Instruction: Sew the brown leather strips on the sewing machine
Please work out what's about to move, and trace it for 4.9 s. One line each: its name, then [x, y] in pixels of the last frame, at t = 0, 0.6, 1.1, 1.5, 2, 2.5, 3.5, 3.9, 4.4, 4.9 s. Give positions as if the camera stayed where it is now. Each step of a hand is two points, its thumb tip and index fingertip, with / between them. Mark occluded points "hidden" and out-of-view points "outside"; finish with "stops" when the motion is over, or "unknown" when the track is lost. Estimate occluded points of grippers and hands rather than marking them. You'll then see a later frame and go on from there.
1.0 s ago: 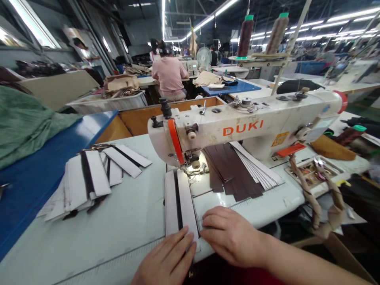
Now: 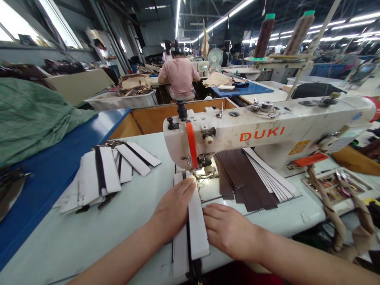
zipper panel with white-backed strips: [192, 223] [191, 229] [190, 222] [190, 222] [191, 224] [192, 228] [188, 247] [188, 244] [191, 225] [191, 226]
left hand: [187, 199]/[197, 185] [183, 216]/[196, 201] [184, 215]/[195, 199] [184, 216]/[195, 200] [183, 217]/[195, 200] [183, 216]/[195, 200] [184, 212]/[196, 198] [187, 209]/[197, 200] [190, 195]/[199, 187] [192, 195]/[199, 185]
right hand: [201, 237]/[205, 237] [193, 256]/[193, 245] [189, 248]/[193, 240] [189, 248]/[193, 239] [190, 248]/[194, 240] [191, 251]/[194, 241] [195, 216]/[196, 216] [195, 218]/[197, 218] [195, 202]/[198, 203] [195, 202]/[199, 202]

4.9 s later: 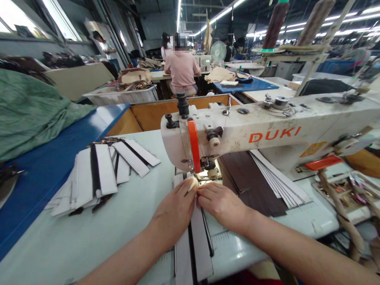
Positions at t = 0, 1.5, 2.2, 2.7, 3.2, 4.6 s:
zipper panel with white-backed strips: [192, 233] [196, 233] [187, 233] [184, 231] [186, 210] [172, 195]
left hand: [193, 198]/[201, 188] outside/[210, 272] outside/[212, 272] outside/[207, 270] unknown
right hand: [197, 205]/[200, 206] [229, 270]/[215, 265] [224, 271]/[211, 268] [217, 273]/[211, 271] [213, 253]/[208, 250] [202, 204]/[200, 206]

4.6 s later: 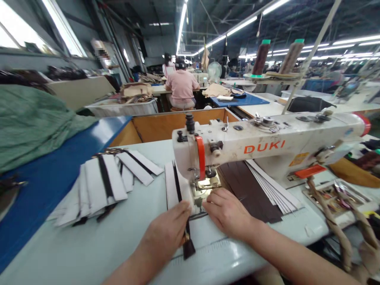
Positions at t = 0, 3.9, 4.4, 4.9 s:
zipper panel with white-backed strips: [180, 198] [101, 174] stops
brown leather zipper panel: hidden hidden [167, 246] [176, 225]

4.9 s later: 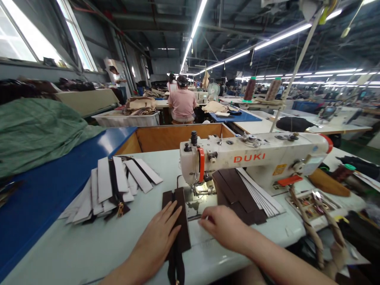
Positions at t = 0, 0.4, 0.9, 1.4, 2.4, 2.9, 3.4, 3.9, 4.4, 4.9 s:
brown leather zipper panel: [178, 226] [176, 220] [176, 216] [170, 222] [177, 233] [178, 234] [182, 251] [186, 244] [185, 240] [185, 236]
brown leather strip with white back: hidden [249, 194] [275, 202] [196, 255] [172, 230] [171, 231] [187, 253] [190, 246] [190, 241] [190, 239]
left hand: [177, 227]/[182, 209] [175, 222]/[179, 206] [186, 243]/[191, 219] [190, 252]/[191, 260] [167, 210]/[175, 199] [167, 213]/[177, 200] [182, 234]/[192, 220] [182, 230]/[194, 215] stops
right hand: [203, 220]/[205, 223] [245, 199]/[243, 194] [283, 213]/[281, 199] [204, 277]/[201, 256] [184, 257]/[178, 231] [180, 224]/[175, 218] [191, 273]/[185, 248] [195, 269]/[185, 250] [193, 265]/[184, 251] [190, 264]/[183, 250]

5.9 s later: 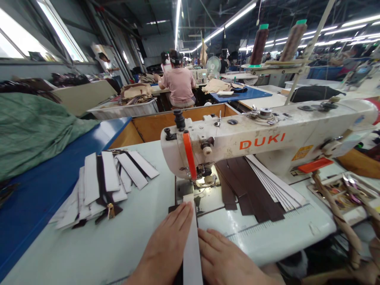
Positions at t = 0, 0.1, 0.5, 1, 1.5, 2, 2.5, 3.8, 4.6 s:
brown leather zipper panel: [182, 249] [182, 252] [180, 280] [183, 263] [187, 243] [187, 243] [183, 227] [184, 226] [183, 256]
brown leather strip with white back: [192, 244] [192, 246] [193, 261] [195, 246] [198, 235] [199, 235] [199, 228] [199, 226] [197, 238]
left hand: [180, 229]/[194, 211] [180, 229]/[194, 211] [181, 227]/[195, 213] [188, 219]/[198, 208] [190, 204]/[200, 194] [192, 201]/[199, 192] [202, 277]/[209, 251] [192, 254]/[205, 233] [190, 220]/[199, 203]
right hand: [193, 271]/[188, 254] [195, 269]/[192, 255] [194, 245]/[195, 243] [195, 233]/[197, 232] [196, 216]/[197, 216] [196, 215]/[197, 214] [216, 244]/[205, 235] [212, 268]/[207, 255] [200, 254]/[199, 249]

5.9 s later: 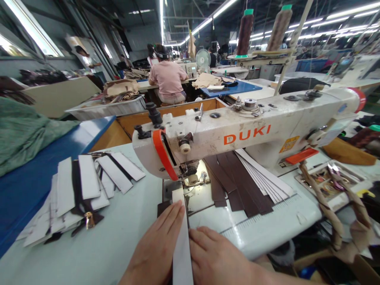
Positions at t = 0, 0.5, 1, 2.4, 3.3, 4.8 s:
brown leather zipper panel: [172, 245] [170, 264] [170, 267] [168, 228] [170, 232] [169, 225]
brown leather strip with white back: [182, 241] [184, 250] [184, 250] [186, 229] [187, 228] [184, 223]
left hand: [173, 235]/[186, 212] [167, 228]/[185, 211] [176, 220]/[187, 210] [184, 264]/[195, 242] outside/[199, 284] unknown
right hand: [179, 276]/[183, 261] [188, 231]/[186, 232] [183, 233]/[190, 236] [201, 244]/[192, 237] [212, 274]/[202, 272] [202, 271]/[199, 272]

